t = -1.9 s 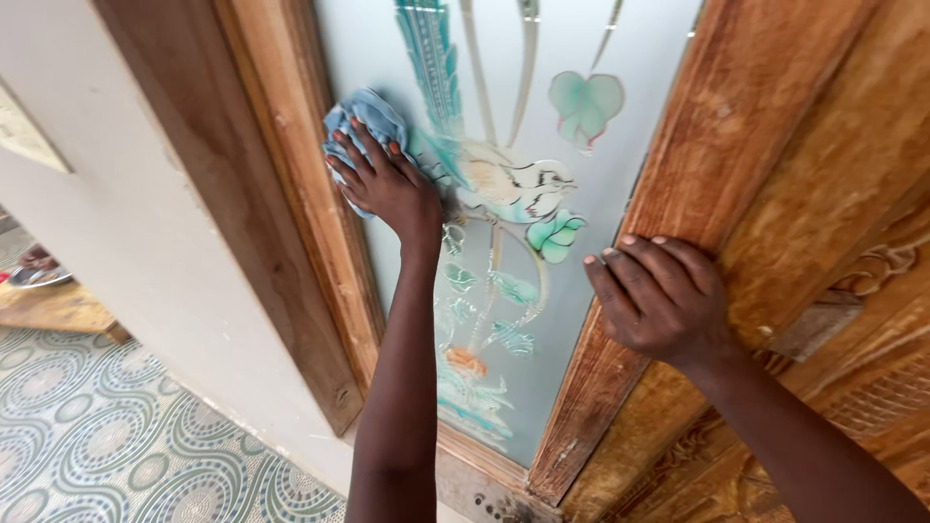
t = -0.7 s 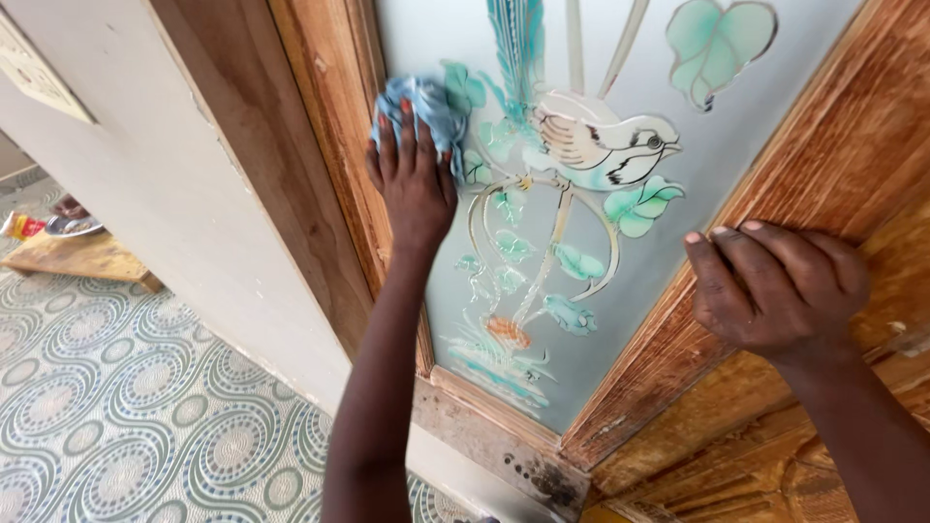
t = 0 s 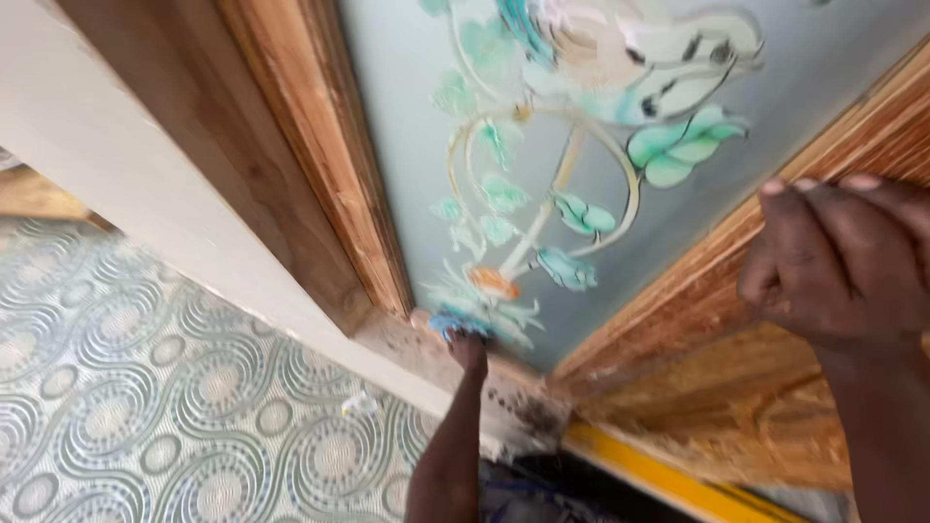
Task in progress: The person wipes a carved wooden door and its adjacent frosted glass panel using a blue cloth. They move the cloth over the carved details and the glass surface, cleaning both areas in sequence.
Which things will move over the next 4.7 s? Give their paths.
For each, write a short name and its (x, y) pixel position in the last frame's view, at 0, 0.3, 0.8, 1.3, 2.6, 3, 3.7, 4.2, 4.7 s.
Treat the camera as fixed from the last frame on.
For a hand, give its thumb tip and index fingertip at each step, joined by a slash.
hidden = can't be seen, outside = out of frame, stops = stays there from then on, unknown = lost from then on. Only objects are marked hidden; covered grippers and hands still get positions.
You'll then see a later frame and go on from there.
blue cloth: (459, 324) (446, 314) (421, 289) (592, 132) (648, 74) (624, 208) (527, 342) (517, 348) (429, 305)
left hand: (463, 312)/(451, 309) (440, 303)/(439, 302) (413, 281)/(421, 281) (644, 181)/(631, 130) (722, 134)/(728, 53) (670, 261)/(700, 230) (554, 364)/(560, 351) (528, 376)/(534, 356) (453, 304)/(427, 294)
right hand: (803, 208)/(782, 185) (812, 224)/(790, 193) (828, 212)/(799, 185) (857, 194)/(809, 178) (816, 227)/(791, 208) (857, 244)/(827, 205) (828, 246)/(825, 229) (844, 261)/(835, 237) (862, 250)/(849, 226)

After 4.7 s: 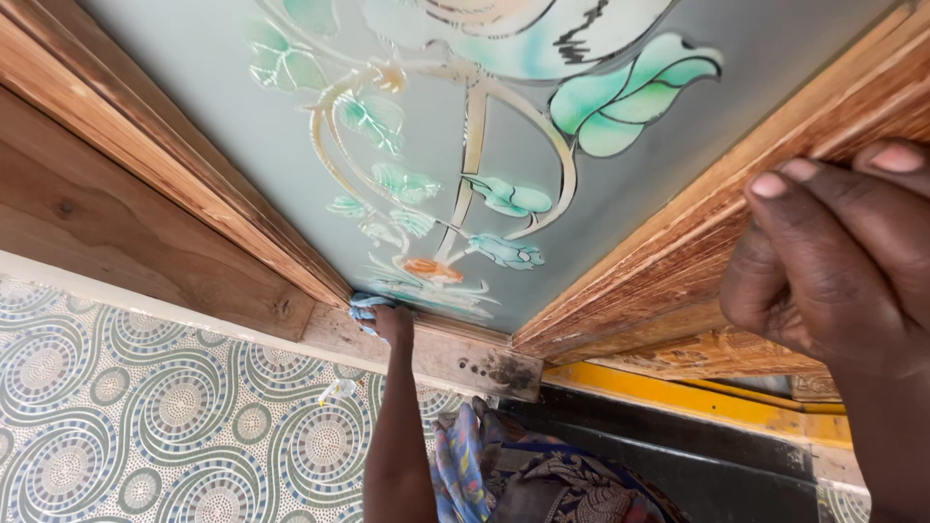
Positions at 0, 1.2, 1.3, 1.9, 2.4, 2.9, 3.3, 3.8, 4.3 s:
blue cloth: (372, 309) (357, 289) (374, 294) (381, 241) (422, 305) (540, 435) (606, 471) (716, 453) (711, 483)
left hand: (397, 303)/(367, 297) (387, 297)/(364, 275) (409, 294)/(385, 276) (422, 255)/(417, 224) (431, 322)/(418, 307) (526, 414)/(531, 392) (582, 443)/(589, 405) (562, 444)/(566, 395) (662, 486)/(658, 434)
right hand: (786, 212)/(767, 191) (758, 205)/(748, 186) (767, 217)/(757, 191) (775, 253)/(752, 218) (750, 203)/(720, 194) (552, 448)/(540, 447) (606, 436)/(595, 417) (744, 418)/(739, 407) (757, 493)/(741, 477)

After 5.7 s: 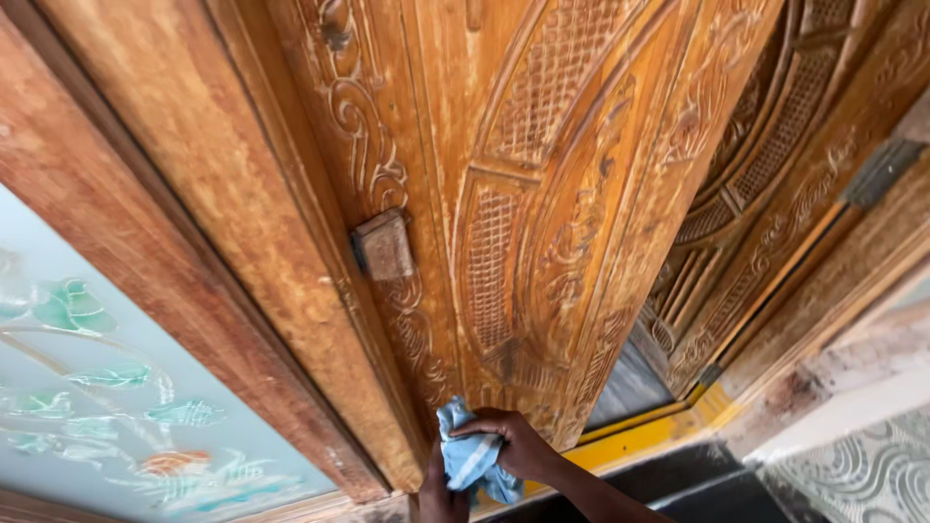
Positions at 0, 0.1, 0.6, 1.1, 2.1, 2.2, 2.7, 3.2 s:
blue cloth: (474, 453) (479, 411) (515, 130) (504, 128) (561, 79) (536, 117) (554, 123) (541, 122)
left hand: (462, 469)/(440, 423) (458, 441)/(448, 396) (497, 155)/(504, 108) (509, 156)/(504, 108) (541, 115)/(569, 62) (529, 153)/(547, 97) (536, 131)/(559, 92) (508, 162)/(528, 129)
right hand: (475, 450)/(453, 428) (486, 424)/(472, 399) (535, 159)/(549, 113) (531, 140)/(522, 96) (564, 100)/(574, 68) (552, 138)/(557, 99) (563, 146)/(576, 93) (541, 162)/(542, 125)

